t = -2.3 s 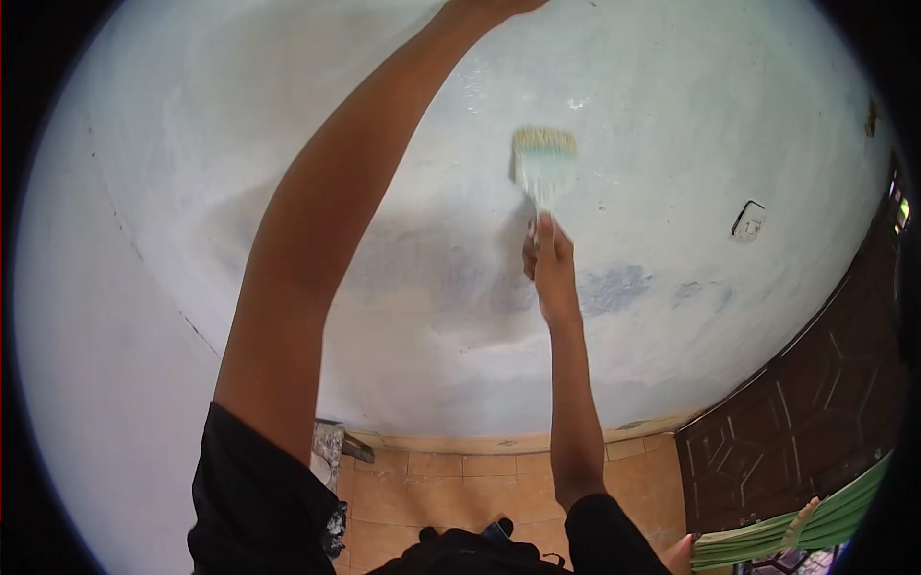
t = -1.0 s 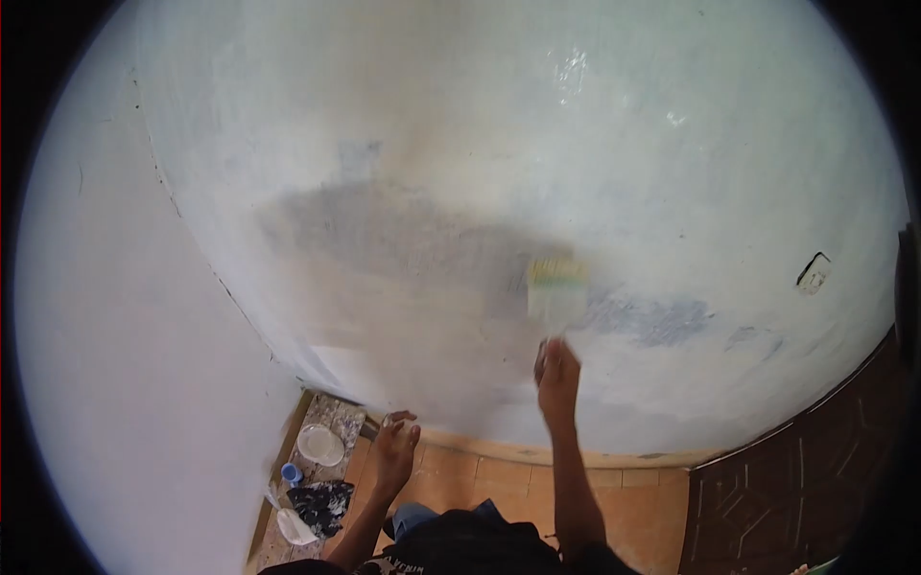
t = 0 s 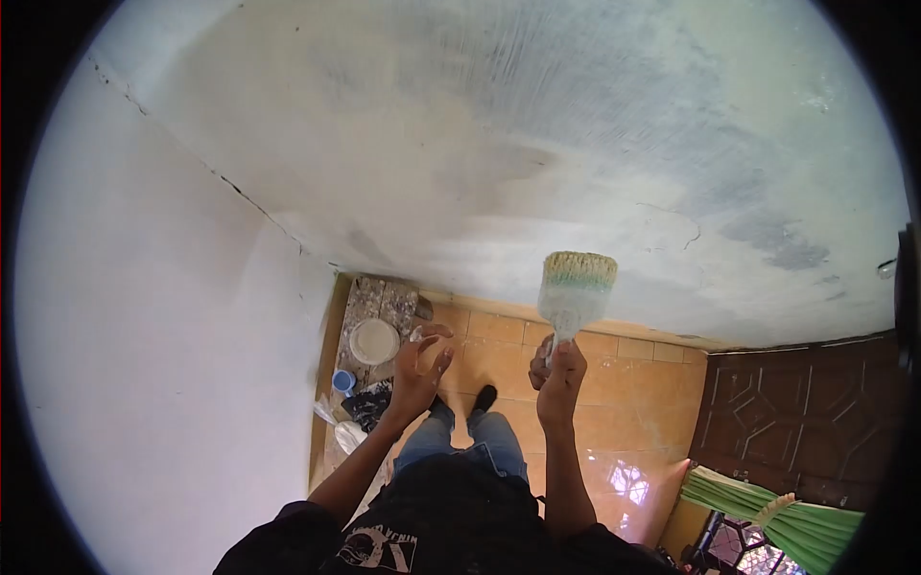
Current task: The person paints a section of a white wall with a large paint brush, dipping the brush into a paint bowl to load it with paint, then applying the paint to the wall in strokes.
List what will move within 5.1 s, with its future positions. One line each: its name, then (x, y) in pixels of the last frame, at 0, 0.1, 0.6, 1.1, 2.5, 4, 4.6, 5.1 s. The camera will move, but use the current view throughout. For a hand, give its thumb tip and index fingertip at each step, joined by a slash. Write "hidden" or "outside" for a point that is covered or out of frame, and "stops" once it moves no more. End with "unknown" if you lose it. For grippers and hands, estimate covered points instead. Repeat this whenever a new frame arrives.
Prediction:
large paint brush with green and yellow bristles: (573, 303) (553, 302) (466, 341) (387, 341) (371, 338) (373, 337) (368, 343) (364, 340)
left hand: (448, 351)/(446, 338) (447, 355)/(445, 343) (408, 394)/(406, 391) (376, 384)/(370, 381) (362, 363)/(352, 356) stops
right hand: (562, 338)/(542, 350) (547, 336)/(531, 348) (476, 362)/(475, 372) (400, 347)/(413, 344) (375, 336)/(370, 328) (376, 334)/(373, 326) (373, 340)/(365, 336) (375, 341)/(366, 337)

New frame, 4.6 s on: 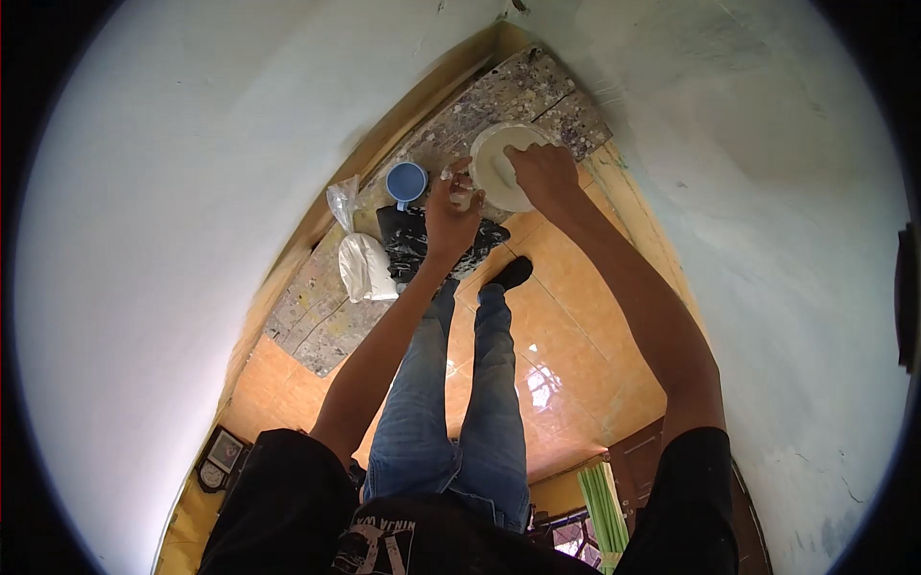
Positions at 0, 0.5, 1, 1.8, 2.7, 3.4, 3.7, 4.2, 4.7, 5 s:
large paint brush with green and yellow bristles: (507, 164) (503, 154) (508, 158) (511, 152) (560, 209) (785, 548) (803, 558) hidden hidden hidden
left hand: (480, 198)/(468, 163) (479, 198)/(468, 165) (480, 198)/(468, 163) (479, 198)/(468, 163) (478, 198)/(469, 168) (494, 284)/(489, 252) (558, 298)/(562, 266) (714, 344)/(716, 317) (722, 341)/(722, 312) (763, 322)/(767, 293)
right hand: (521, 165)/(510, 149) (523, 170)/(511, 152) (518, 169)/(506, 159) (525, 166)/(514, 155) (552, 259)/(548, 259) outside outside unknown

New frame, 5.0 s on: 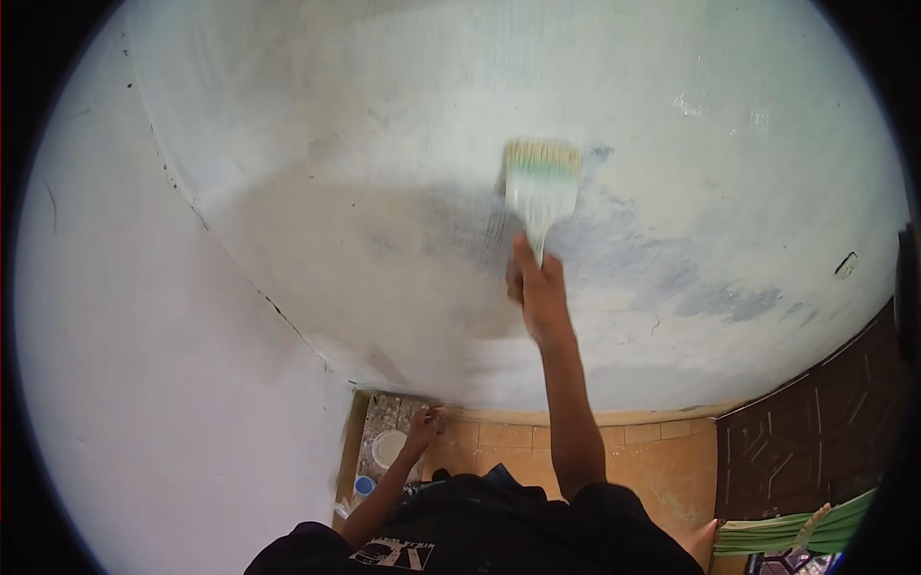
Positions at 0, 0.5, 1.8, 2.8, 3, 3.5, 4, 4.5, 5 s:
large paint brush with green and yellow bristles: (541, 196) (535, 207) (536, 280) (547, 301) (558, 209) (507, 214) (562, 267) (580, 282) (589, 278)
left hand: (442, 416)/(441, 408) (447, 414)/(448, 406) (448, 407)/(449, 399) (461, 410)/(461, 402) (458, 397)/(456, 384) (451, 397)/(447, 382) (447, 405)/(448, 394) (464, 403)/(466, 394) (465, 397)/(467, 389)
right hand: (516, 242)/(524, 277) (512, 251)/(521, 291) (543, 313)/(536, 346) (545, 328)/(536, 358) (552, 257)/(545, 297) (504, 262)/(497, 299) (549, 305)/(524, 319) (576, 321)/(550, 339) (589, 314)/(565, 340)

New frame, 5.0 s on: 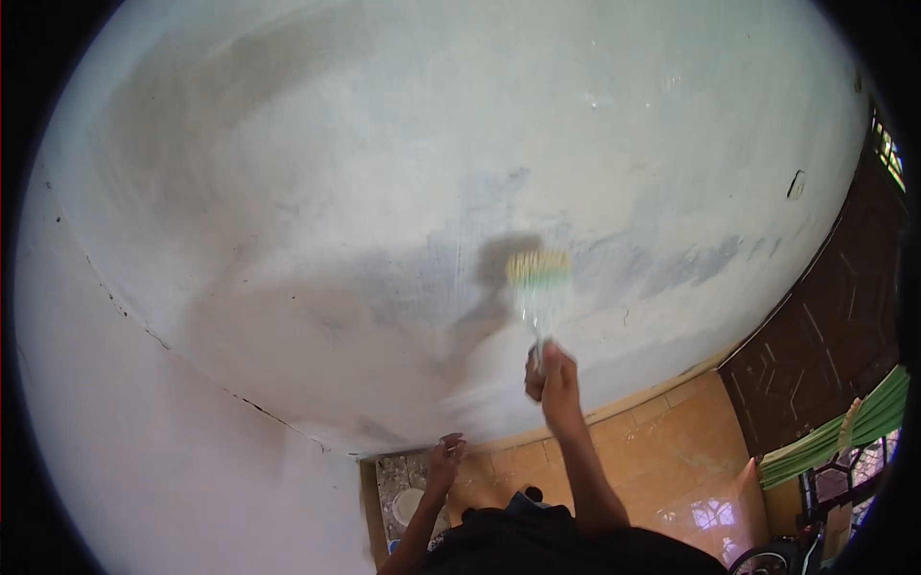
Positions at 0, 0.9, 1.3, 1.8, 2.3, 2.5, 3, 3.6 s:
large paint brush with green and yellow bristles: (541, 300) (548, 325) (556, 287) (540, 311) (518, 327) (510, 352) (486, 357) (463, 351)
left hand: (462, 442)/(461, 434) (506, 421)/(504, 413) (506, 414)/(503, 406) (474, 411)/(470, 400) (480, 414)/(475, 403) (473, 414)/(467, 402) (449, 433)/(446, 420) (429, 445)/(427, 433)
right hand: (552, 337)/(537, 368) (555, 351)/(553, 377) (561, 320)/(558, 349) (541, 344)/(538, 371) (522, 356)/(521, 381) (511, 372)/(511, 395) (487, 379)/(488, 401) (469, 382)/(468, 408)

